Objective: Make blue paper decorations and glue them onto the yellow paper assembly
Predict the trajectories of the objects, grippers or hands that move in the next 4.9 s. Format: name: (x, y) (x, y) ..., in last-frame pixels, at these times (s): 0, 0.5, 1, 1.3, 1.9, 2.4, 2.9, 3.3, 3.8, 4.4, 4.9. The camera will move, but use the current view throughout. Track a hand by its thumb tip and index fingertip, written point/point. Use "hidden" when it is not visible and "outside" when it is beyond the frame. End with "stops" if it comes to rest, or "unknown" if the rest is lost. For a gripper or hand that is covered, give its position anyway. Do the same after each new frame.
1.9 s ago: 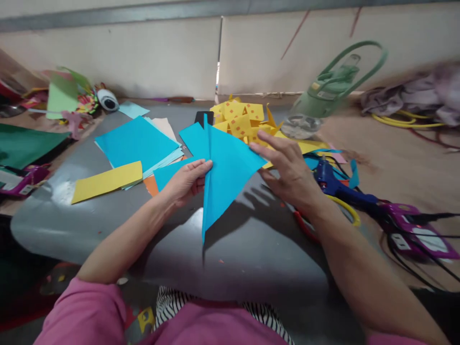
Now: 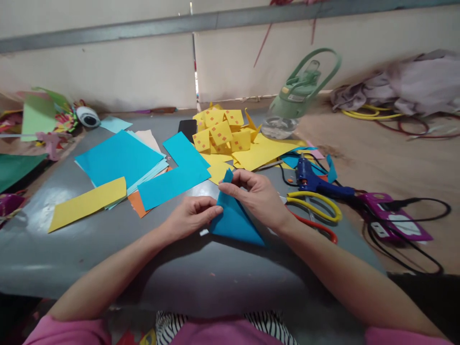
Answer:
folded blue paper triangle: (233, 220) (224, 204) (202, 181) (204, 172) (200, 167) (189, 167) (202, 211) (211, 221) (218, 220) (214, 222) (207, 225)
left hand: (226, 206)/(213, 220) (214, 191)/(207, 203) (192, 170)/(188, 182) (199, 173)/(197, 179) (207, 184)/(201, 181) (203, 184)/(194, 184) (200, 198)/(198, 190) (207, 186)/(206, 196) (217, 197)/(209, 205) (215, 194)/(212, 198) (215, 197)/(214, 198)
right hand: (218, 182)/(230, 191) (217, 184)/(220, 188) (211, 193)/(224, 198) (214, 186)/(219, 189) (215, 188)/(212, 187) (241, 168)/(219, 174) (232, 169)/(223, 176) (221, 186)/(221, 184) (217, 182)/(220, 189) (233, 171)/(226, 170) (231, 181)/(225, 179)

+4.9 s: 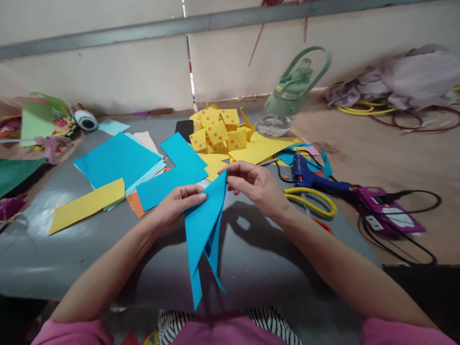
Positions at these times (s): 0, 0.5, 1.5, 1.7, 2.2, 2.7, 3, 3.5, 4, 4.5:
folded blue paper triangle: (203, 222) (203, 224) (211, 225) (210, 221) (216, 215) (220, 208) (226, 200) (218, 197) (220, 203) (198, 209)
left hand: (211, 194)/(210, 196) (211, 192)/(211, 199) (211, 196)/(212, 201) (209, 193)/(207, 201) (212, 192)/(209, 204) (206, 187)/(209, 199) (203, 194)/(211, 175) (195, 181)/(203, 194) (207, 189)/(206, 204) (196, 185)/(196, 186)
right hand: (225, 178)/(219, 177) (225, 179)/(224, 181) (208, 190)/(212, 193) (233, 159)/(238, 166) (216, 177)/(228, 186) (222, 173)/(234, 178) (224, 167)/(235, 172) (226, 164)/(235, 170) (220, 170)/(237, 178) (227, 184)/(213, 172)

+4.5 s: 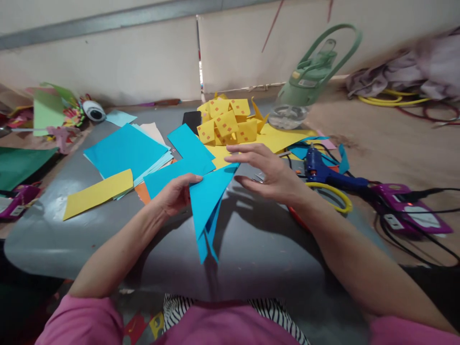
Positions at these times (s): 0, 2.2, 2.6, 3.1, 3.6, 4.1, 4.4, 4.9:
folded blue paper triangle: (206, 201) (214, 182) (225, 155) (200, 167) (201, 166) (187, 155) (181, 148) (173, 145)
scissors with red and yellow handles: (322, 197) (322, 197) (322, 197) (322, 197) (304, 200) (281, 230) (241, 223) (232, 220)
left hand: (205, 178)/(204, 178) (208, 173)/(209, 181) (217, 189)/(220, 173) (212, 175)/(207, 188) (211, 179)/(206, 188) (201, 165)/(200, 181) (197, 160)/(194, 172) (190, 154)/(192, 167)
right hand: (237, 177)/(224, 165) (227, 170)/(229, 171) (231, 160)/(234, 159) (231, 181)/(233, 181) (322, 219)/(310, 203) (281, 244)/(265, 234) (244, 226)/(238, 230) (243, 226)/(231, 231)

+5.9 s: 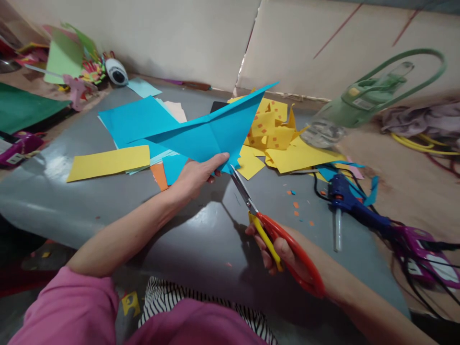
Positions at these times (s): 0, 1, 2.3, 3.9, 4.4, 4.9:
left hand: (231, 152)/(220, 169) (231, 152)/(220, 170) (229, 151)/(215, 180) stops
right hand: (270, 234)/(245, 232) (268, 234)/(244, 232) (275, 244)/(250, 237) (271, 231)/(240, 230) unknown

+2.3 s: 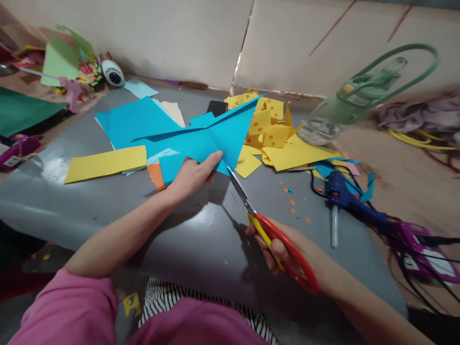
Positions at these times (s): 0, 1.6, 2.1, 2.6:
right hand: (269, 240)/(246, 235) (266, 228)/(236, 227) unknown

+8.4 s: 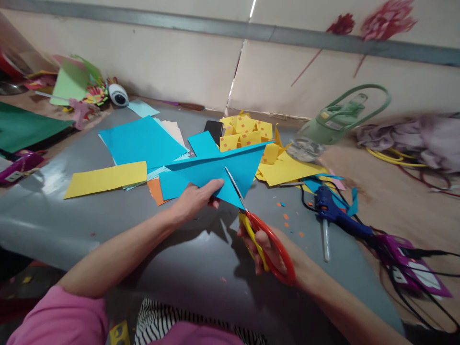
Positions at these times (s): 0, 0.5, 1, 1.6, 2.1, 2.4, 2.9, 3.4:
left hand: (220, 179)/(211, 203) (223, 183)/(214, 207) (224, 184)/(215, 209) (229, 184)/(220, 211) (225, 180)/(220, 202) stops
right hand: (257, 230)/(236, 236) (258, 228)/(234, 232) (256, 226)/(232, 231) (256, 221)/(234, 230) (257, 225)/(235, 236) (258, 222)/(233, 233) (252, 222)/(232, 233) (259, 225)/(238, 238)

